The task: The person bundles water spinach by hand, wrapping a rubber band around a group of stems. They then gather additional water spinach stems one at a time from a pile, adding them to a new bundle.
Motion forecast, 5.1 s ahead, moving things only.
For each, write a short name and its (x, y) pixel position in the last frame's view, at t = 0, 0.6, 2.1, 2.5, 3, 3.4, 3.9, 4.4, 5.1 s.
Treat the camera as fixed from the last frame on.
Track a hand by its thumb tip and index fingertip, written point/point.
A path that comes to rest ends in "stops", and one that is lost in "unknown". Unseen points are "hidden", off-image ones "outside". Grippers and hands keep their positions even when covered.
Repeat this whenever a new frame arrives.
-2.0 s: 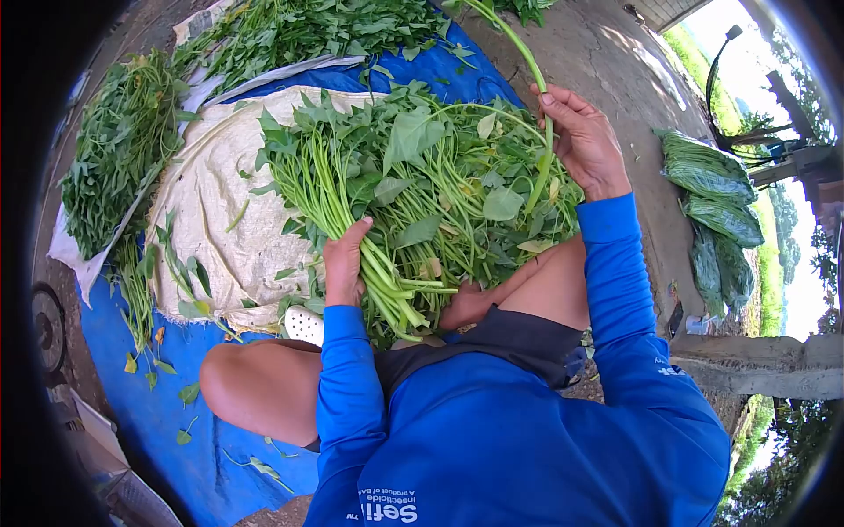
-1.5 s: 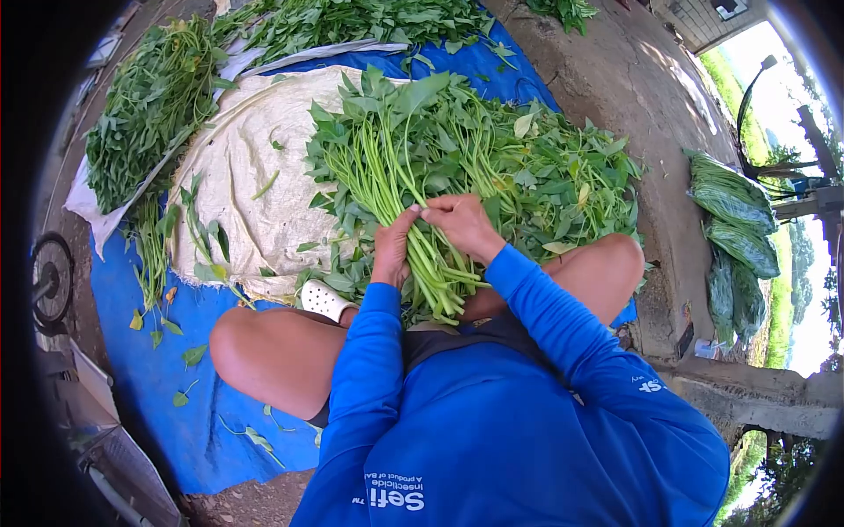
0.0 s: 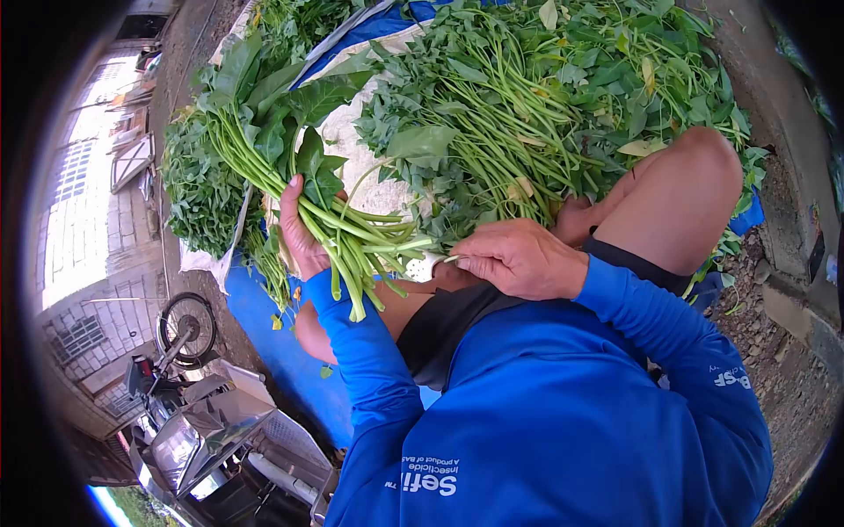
bunch of water spinach: (283, 187) (301, 194) (324, 199) (359, 182) (411, 169) (418, 171) (417, 162) (343, 194) (356, 180)
water spinach stem: hidden hidden (485, 139) outside (396, 152) hidden hidden hidden hidden
water spinach stem: hidden hidden hidden hidden hidden hidden hidden (508, 127) outside
left hand: (294, 176)/(307, 174) (310, 177)/(319, 177) (345, 186)/(356, 186) (378, 173)/(390, 171) (427, 166)/(443, 160) (435, 167)/(451, 164) (452, 182)/(451, 168) (368, 184)/(375, 182) (376, 174)/(386, 171)
right hand: (466, 268)/(458, 256) (525, 172)/(529, 173) (493, 168)/(507, 161) (482, 35)/(489, 21) (444, 177)/(450, 168) (472, 204)/(482, 203) (419, 83)/(418, 88) (527, 160)/(539, 154) outside

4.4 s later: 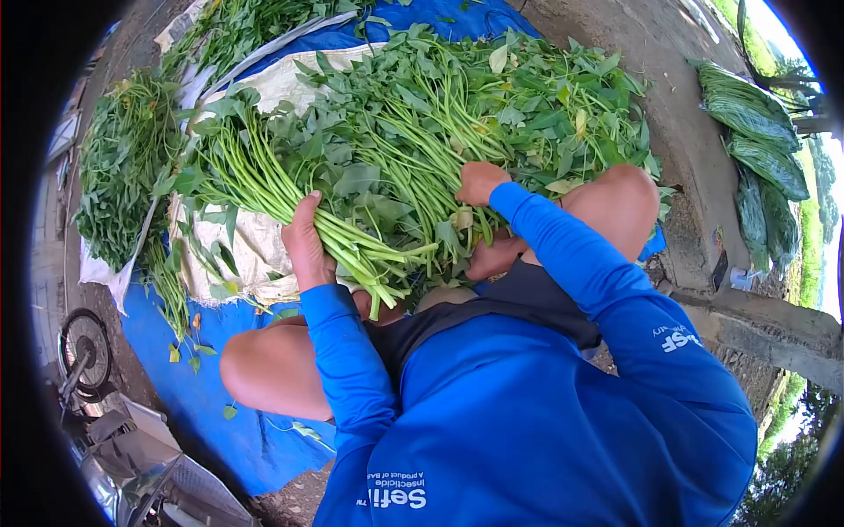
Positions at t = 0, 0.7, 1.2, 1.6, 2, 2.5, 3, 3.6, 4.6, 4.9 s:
bunch of water spinach: (283, 202) (303, 188) (351, 183) (360, 194) (345, 197) (295, 202) (294, 198) (243, 216) (280, 188) (313, 182)
water spinach stem: (448, 158) outside (362, 128) hidden hidden hidden hidden hidden hidden hidden
water spinach stem: hidden hidden hidden hidden hidden hidden hidden (445, 156) (490, 11) (471, 13)
left hand: (314, 194)/(319, 194) (329, 183)/(336, 183) (375, 180)/(382, 177) (375, 193)/(380, 191) (362, 195)/(369, 192) (299, 199)/(320, 180) (296, 205)/(321, 180) (254, 206)/(262, 201) (305, 185)/(316, 181) (340, 182)/(350, 179)
right hand: (463, 190)/(473, 186) (578, 38)/(568, 29) (402, 167)/(405, 150) (409, 223)/(414, 211) (425, 177)/(415, 171) (415, 256)/(406, 249) (436, 213)/(428, 211) (440, 188)/(444, 179) (488, 21)/(481, 14) (476, 34)/(474, 21)

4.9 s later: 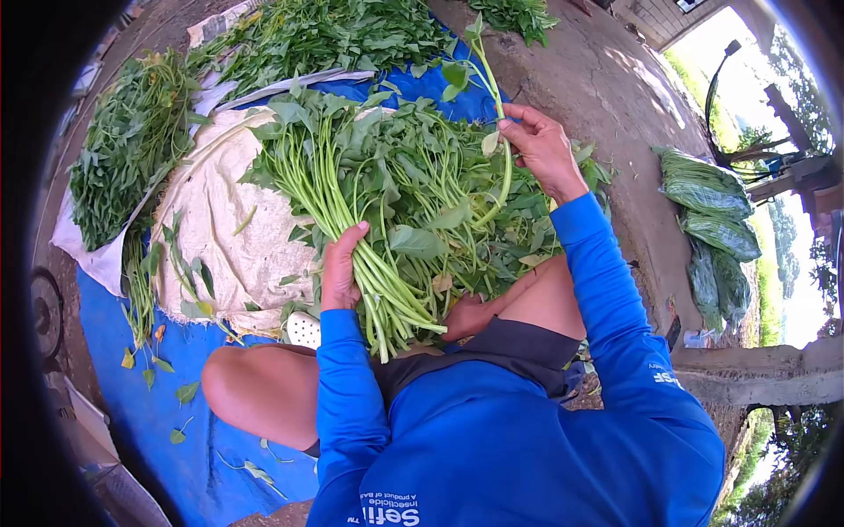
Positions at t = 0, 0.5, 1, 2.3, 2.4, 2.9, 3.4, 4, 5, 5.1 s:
bunch of water spinach: (335, 217) (362, 243) (354, 249) (290, 229) (289, 226) (342, 207) (369, 228) (367, 229) (371, 217) (371, 215)
water spinach stem: (498, 105) (375, 227) hidden hidden hidden hidden hidden hidden hidden hidden
water spinach stem: hidden hidden hidden (449, 185) (480, 159) (465, 118) (386, 208) hidden hidden hidden
left hand: (361, 223)/(367, 223) (379, 245)/(390, 240) (371, 246)/(375, 249) (316, 228)/(319, 228) (319, 227)/(321, 229) (379, 212)/(381, 211) (396, 234)/(393, 223) (393, 239)/(389, 226) (401, 242)/(398, 227) (401, 244)/(397, 230)
right hand: (500, 123)/(498, 111) (387, 240)/(387, 236) (408, 225)/(401, 225) (456, 200)/(457, 200) (488, 179)/(487, 178) (485, 182)/(485, 168) (429, 259)/(426, 245) (426, 223)/(428, 212) (406, 214)/(406, 212) (406, 208)/(404, 207)

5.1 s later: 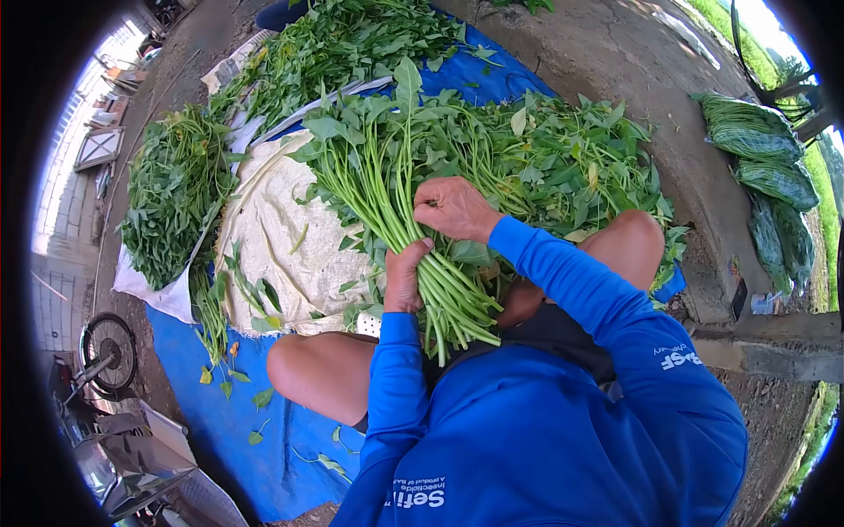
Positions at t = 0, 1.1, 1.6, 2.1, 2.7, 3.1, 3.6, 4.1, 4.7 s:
bunch of water spinach: (394, 221) (402, 109) (505, 263) (482, 300) (482, 309) (480, 312) (515, 294) (507, 312) (508, 313)
left hand: (426, 243)/(423, 230) (354, 123)/(363, 98) (463, 258)/(467, 244) (458, 351)/(440, 307) (406, 308)/(397, 290) (406, 332)/(399, 310) (464, 295)/(441, 275) (477, 244)/(494, 283) (490, 304)/(464, 318)
right hand: (421, 210)/(421, 209) (638, 207)/(628, 194) (487, 243)/(497, 241) (472, 312)/(467, 281) (485, 346)/(472, 315) (429, 331)/(411, 304) (457, 324)/(462, 314) (464, 330)/(473, 319) (497, 336)/(482, 303)

